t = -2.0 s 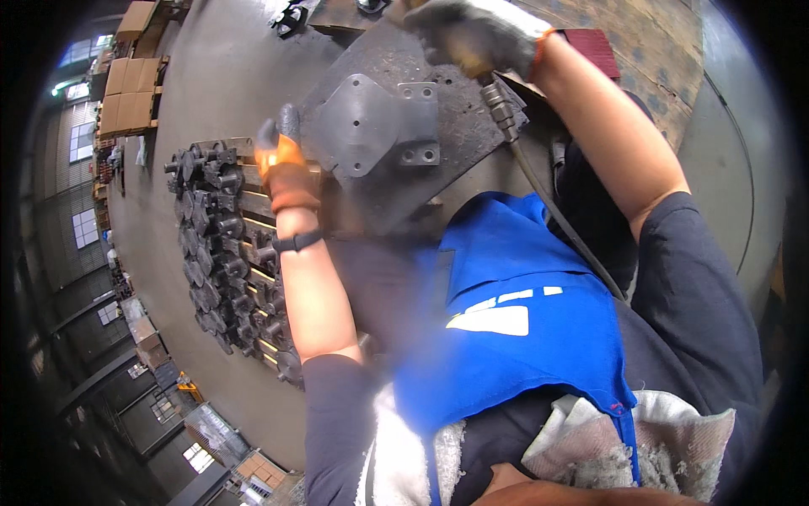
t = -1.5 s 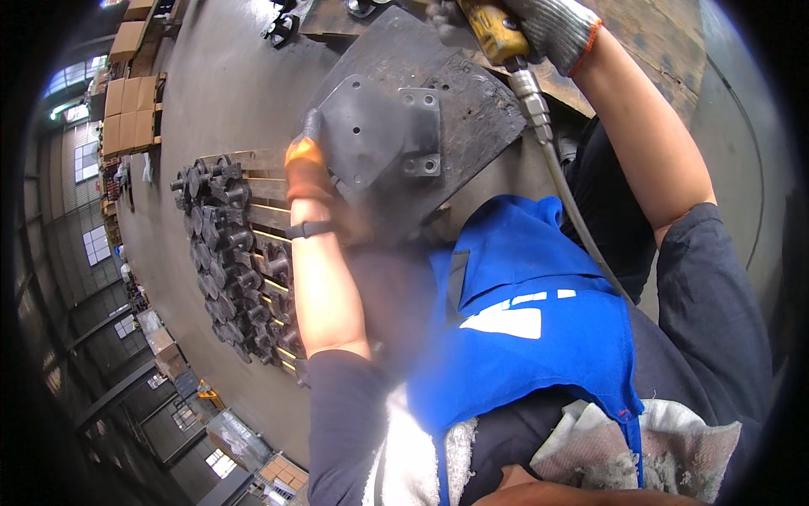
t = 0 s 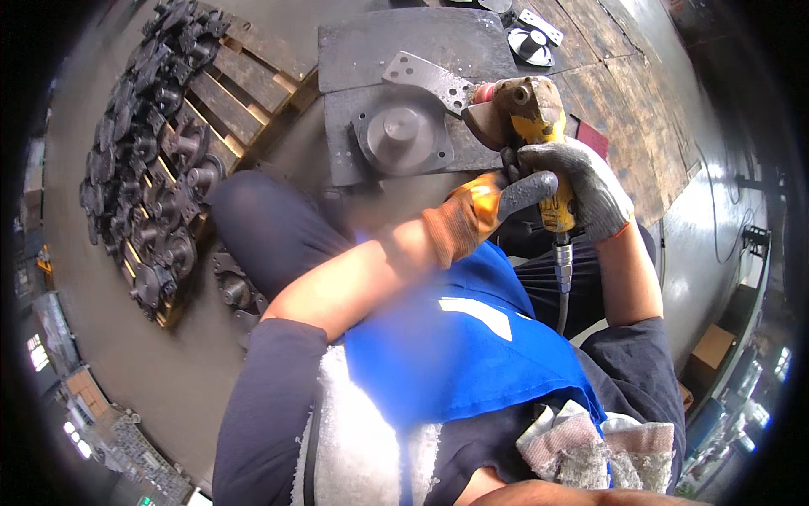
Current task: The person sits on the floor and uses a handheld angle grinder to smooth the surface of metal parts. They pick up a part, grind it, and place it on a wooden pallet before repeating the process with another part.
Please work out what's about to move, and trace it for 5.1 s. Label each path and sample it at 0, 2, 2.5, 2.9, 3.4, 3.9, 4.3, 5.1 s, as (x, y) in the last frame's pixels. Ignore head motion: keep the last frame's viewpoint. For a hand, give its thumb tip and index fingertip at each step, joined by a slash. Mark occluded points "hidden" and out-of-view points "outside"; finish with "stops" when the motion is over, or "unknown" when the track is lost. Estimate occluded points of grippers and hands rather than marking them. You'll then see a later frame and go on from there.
yellow pneumatic angle grinder: (541, 142) (479, 150) (537, 126) (461, 72) (471, 70) (530, 119) (459, 74) (526, 112)
left hand: (539, 210)/(565, 177) (497, 183)/(506, 162) (568, 173)/(547, 144) (484, 66)/(478, 109) (481, 70)/(489, 103) (555, 130)/(540, 144) (484, 78)/(492, 118) (551, 143)/(540, 143)
right hand: (536, 165)/(518, 153) (457, 171)/(452, 160) (534, 135)/(522, 128) (461, 95)/(448, 89) (469, 97)/(459, 92) (521, 129)/(513, 123) (463, 91)/(453, 85) (519, 126)/(516, 127)

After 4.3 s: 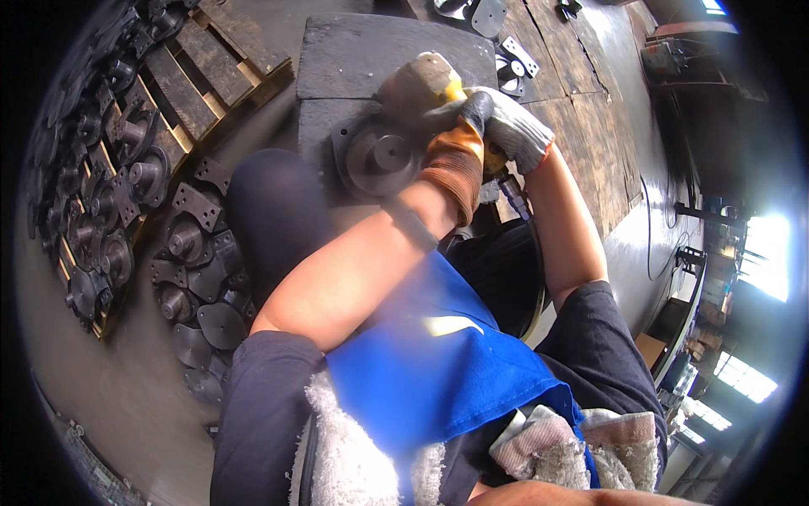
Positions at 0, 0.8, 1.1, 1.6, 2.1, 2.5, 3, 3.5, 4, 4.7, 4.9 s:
yellow pneumatic angle grinder: (450, 101) (508, 151) (478, 116) (463, 100) (455, 95) (525, 173) (504, 161) (517, 163) (519, 167) (512, 133) (498, 112)
left hand: (475, 111)/(468, 147) (528, 186)/(511, 178) (496, 129)/(493, 154) (500, 109)/(485, 136) (481, 108)/(479, 141) (544, 193)/(535, 194) (519, 179)/(506, 192) (547, 190)/(527, 191) (533, 174)/(520, 185) (552, 203)/(544, 180) (531, 179)/(525, 159)
right hand: (456, 124)/(444, 113) (502, 166)/(495, 164) (477, 143)/(468, 132) (464, 119)/(452, 113) (465, 117)/(457, 109) (519, 186)/(511, 172) (504, 169)/(497, 161) (514, 173)/(504, 162) (519, 178)/(510, 165) (513, 147)/(508, 149) (503, 133)/(498, 135)

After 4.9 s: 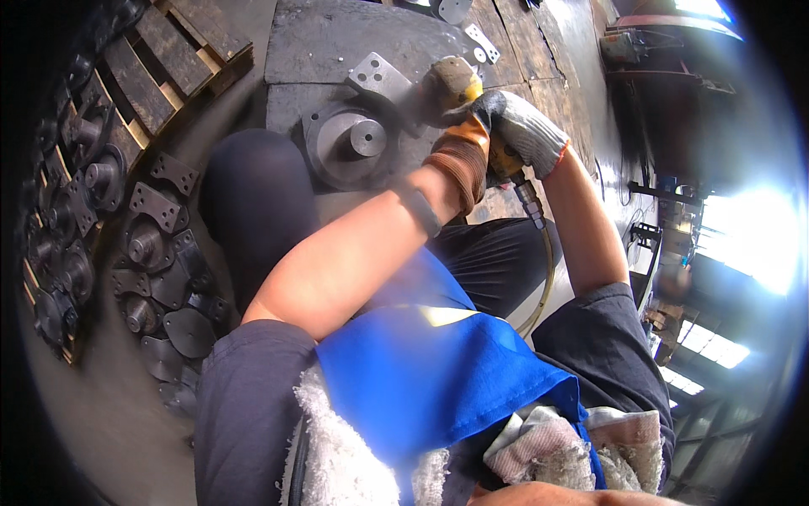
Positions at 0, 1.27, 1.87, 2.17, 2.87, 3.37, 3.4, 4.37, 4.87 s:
yellow pneumatic angle grinder: (469, 100) (442, 84) (443, 87) (443, 74) (492, 142) (479, 141) (478, 141) (487, 134) (490, 158)
left hand: (498, 164)/(492, 145) (476, 139)/(466, 123) (469, 125)/(459, 116) (473, 118)/(460, 101) (502, 151)/(507, 171) (496, 176)/(493, 173) (496, 172)/(490, 173) (505, 161)/(497, 154) (504, 162)/(497, 168)
right hand: (475, 121)/(469, 123) (458, 112)/(448, 103) (445, 111)/(433, 103) (447, 103)/(444, 102) (493, 145)/(479, 144) (478, 142)/(464, 138) (477, 144)/(463, 140) (479, 153)/(475, 149) (480, 172)/(465, 159)

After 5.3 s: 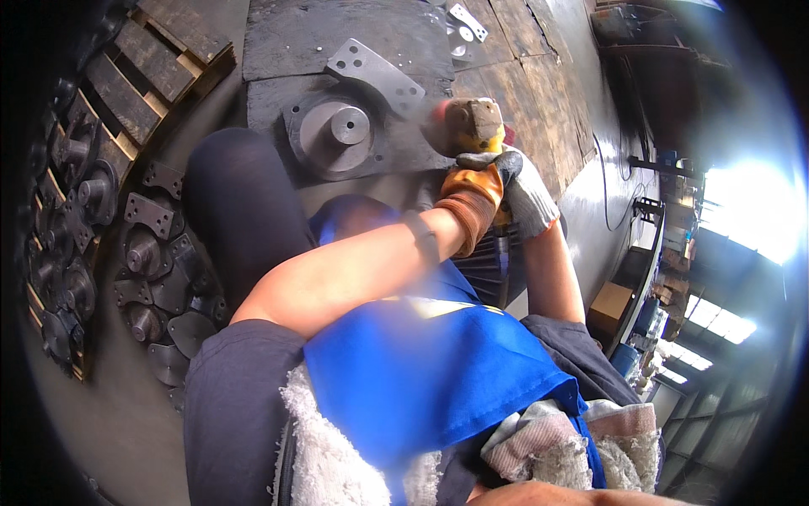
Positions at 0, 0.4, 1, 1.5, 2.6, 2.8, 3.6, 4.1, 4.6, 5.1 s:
yellow pneumatic angle grinder: (487, 145) (478, 127) (435, 96) (458, 118) (443, 77) (433, 70) (439, 94) (450, 115) (490, 166) (515, 194)
left hand: (504, 167)/(492, 173) (479, 184)/(473, 166) (465, 133)/(456, 137) (479, 148)/(474, 145) (458, 118)/(449, 110) (457, 115)/(445, 95) (462, 93)/(453, 118) (470, 107)/(470, 133) (489, 206)/(485, 181) (332, 134)/(290, 98)
right hand: (472, 181)/(459, 159) (468, 143)/(452, 140) (432, 120)/(424, 111) (449, 136)/(440, 127) (440, 101)/(434, 97) (436, 100)/(429, 92) (427, 112)/(416, 107) (441, 138)/(436, 131) (492, 182)/(473, 171) (516, 191)/(490, 182)

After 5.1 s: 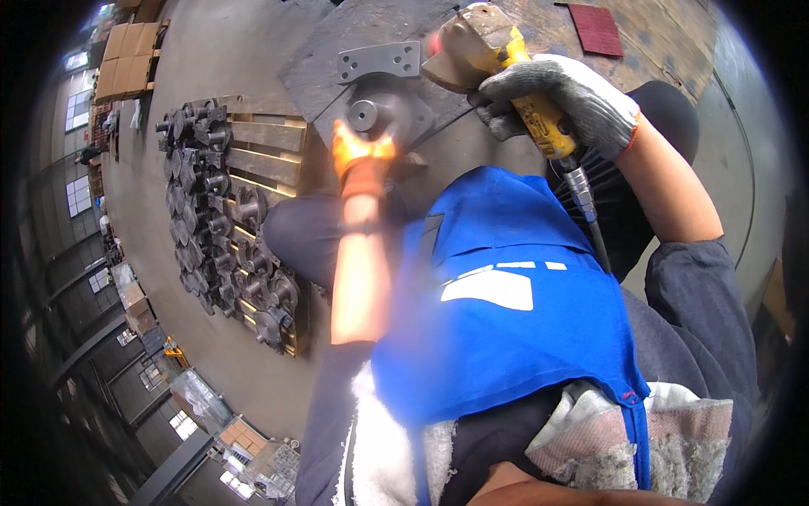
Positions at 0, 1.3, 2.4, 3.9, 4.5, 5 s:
yellow pneumatic angle grinder: (521, 82) (434, 61) (441, 58) (480, 92) (458, 89) (452, 87)
dark metal flanged hub with drilled bracket: (380, 104) (377, 78) stops
left hand: (387, 120)/(339, 118) (489, 84)/(482, 63) (507, 88)/(502, 56) (507, 112)/(506, 95) (474, 110)/(482, 91) (447, 82)/(475, 79)
right hand: (508, 79)/(482, 88) (402, 88)/(403, 88) (413, 78)/(412, 85) (459, 125)/(446, 116) (458, 115)/(451, 104) (450, 106)/(447, 100)

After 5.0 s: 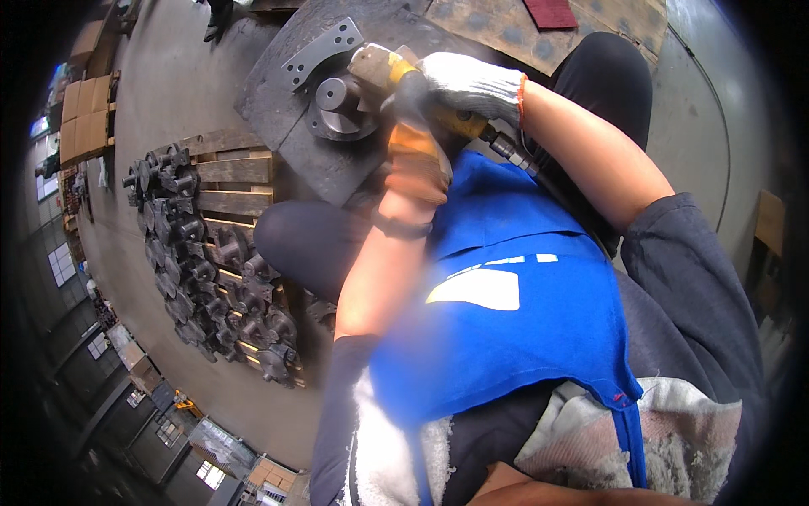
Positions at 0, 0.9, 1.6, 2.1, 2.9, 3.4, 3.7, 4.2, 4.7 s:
yellow pneumatic angle grinder: (417, 86) (415, 81) (434, 80) (430, 101) (423, 82) (481, 73) (484, 61) (457, 111) (469, 101)
dark metal flanged hub with drilled bracket: (336, 86) (336, 86) (336, 86) (336, 86) (336, 86) (344, 87) (354, 83) stops
left hand: (411, 82)/(438, 74) (443, 85)/(439, 74) (466, 110)/(462, 94) (478, 119)/(470, 105) (430, 111)/(427, 89) (355, 88)/(329, 76) (369, 64)/(341, 76) (464, 134)/(472, 108) (495, 139)/(484, 104)
right hand: (419, 106)/(413, 100) (412, 95)/(407, 98) (424, 103)/(417, 108) (417, 125)/(416, 127) (411, 99)/(404, 106) (456, 90)/(465, 86) (463, 87)/(469, 76) (449, 123)/(436, 129) (456, 101)/(441, 107)

